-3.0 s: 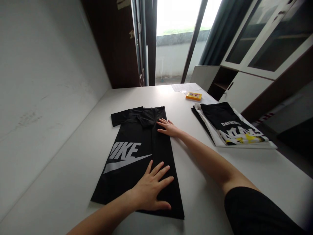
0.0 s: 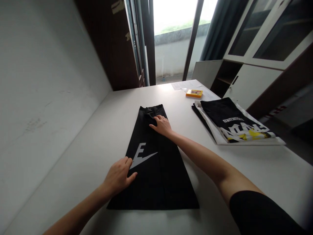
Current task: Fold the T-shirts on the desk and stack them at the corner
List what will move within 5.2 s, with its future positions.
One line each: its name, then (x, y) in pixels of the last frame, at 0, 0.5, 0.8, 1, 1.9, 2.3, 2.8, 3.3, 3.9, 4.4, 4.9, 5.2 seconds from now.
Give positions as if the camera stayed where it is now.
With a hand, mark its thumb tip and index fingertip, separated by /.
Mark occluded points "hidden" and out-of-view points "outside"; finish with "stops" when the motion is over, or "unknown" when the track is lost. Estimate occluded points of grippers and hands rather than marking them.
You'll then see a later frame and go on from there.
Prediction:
black Nike T-shirt: (153, 153) (149, 153) (151, 153) (154, 152) (155, 152) (156, 153) (159, 153) (160, 157) (162, 162) stops
left hand: (134, 171)/(132, 168) (119, 171)/(119, 172) (131, 161)/(127, 166) (144, 160)/(142, 162) (159, 181)/(160, 181) (151, 185)/(154, 187) (161, 183)/(167, 171) (161, 205)/(168, 183) (165, 224)/(174, 197) (167, 215)/(172, 187) unknown
right hand: (150, 124)/(153, 117) (150, 111)/(149, 112) (146, 101)/(145, 103) (151, 99)/(151, 100) (158, 110)/(159, 104) (159, 108)/(157, 101) (157, 113)/(161, 108) unknown

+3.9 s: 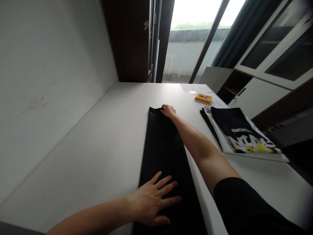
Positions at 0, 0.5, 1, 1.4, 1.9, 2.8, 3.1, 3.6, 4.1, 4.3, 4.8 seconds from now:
left hand: (173, 225)/(182, 199) (173, 215)/(179, 188) unknown
right hand: (161, 111)/(161, 109) (167, 111)/(169, 114) (170, 112)/(172, 111) (178, 114)/(178, 111) (175, 121)/(172, 119) (149, 123)/(148, 117) (146, 118)/(146, 113) (163, 112)/(164, 111) (158, 111)/(162, 112) (154, 112)/(157, 111) (151, 111)/(152, 111)

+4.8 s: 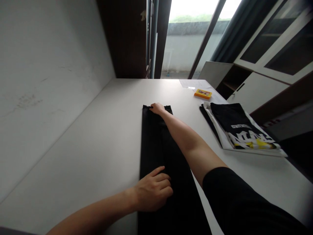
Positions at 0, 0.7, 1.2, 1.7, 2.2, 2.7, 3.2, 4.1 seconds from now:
black Nike T-shirt: (164, 155) (163, 155) (161, 154) (162, 154) (161, 154) (163, 152) (163, 152) (163, 146)
left hand: (166, 195)/(168, 195) (170, 197)/(174, 193) (168, 193)/(170, 192) (168, 193)/(169, 192) (169, 195)/(171, 190) (169, 201)/(180, 187) (171, 200)/(172, 171) (164, 201)/(174, 178)
right hand: (150, 109)/(151, 108) (148, 109)/(146, 106) (146, 107)/(142, 104) (144, 114)/(141, 114) (143, 112)/(143, 107) (144, 112)/(142, 109) (152, 114)/(152, 108) (159, 119)/(158, 114)

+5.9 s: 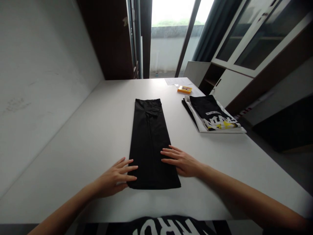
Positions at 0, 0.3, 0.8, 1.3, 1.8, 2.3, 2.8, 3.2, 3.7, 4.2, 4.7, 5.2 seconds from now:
black Nike T-shirt: (150, 134) (150, 134) (151, 136) (153, 161) (148, 145) (147, 143) (146, 140) (147, 140) (144, 136) (145, 134) stops
left hand: (124, 181)/(137, 180) (126, 177)/(139, 169) (135, 177)/(145, 167) (133, 136)/(139, 142) (133, 120)/(138, 124) (134, 121)/(134, 121) (134, 118)/(132, 116) (140, 123)/(138, 116) (142, 123)/(141, 116) (134, 124)/(134, 118) (129, 143)/(129, 137) (123, 143)/(124, 140)
right hand: (176, 170)/(160, 162) (171, 176)/(156, 166) (170, 165)/(172, 171) unknown

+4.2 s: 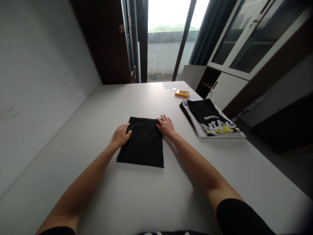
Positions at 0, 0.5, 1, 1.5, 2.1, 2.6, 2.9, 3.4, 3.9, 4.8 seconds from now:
black Nike T-shirt: (143, 140) (144, 141) (145, 141) (149, 148) (148, 143) (147, 137) (146, 137) (146, 137) (156, 145) (155, 145)
left hand: (131, 131)/(131, 124) (125, 152)/(126, 145) (119, 152)/(121, 148) (140, 160)/(144, 147) (142, 161)/(146, 147) (162, 172)/(161, 169) (159, 168)/(159, 165) (159, 171)/(158, 171) (172, 186)/(180, 174) (142, 141)/(141, 133)
right hand: (156, 125)/(157, 118) (133, 131)/(131, 125) (139, 128)/(138, 122) (142, 138)/(138, 131) (151, 125)/(149, 119) (153, 130)/(150, 124) (152, 130)/(150, 124) (153, 130)/(150, 124) (162, 123)/(162, 120) (161, 129)/(160, 123)

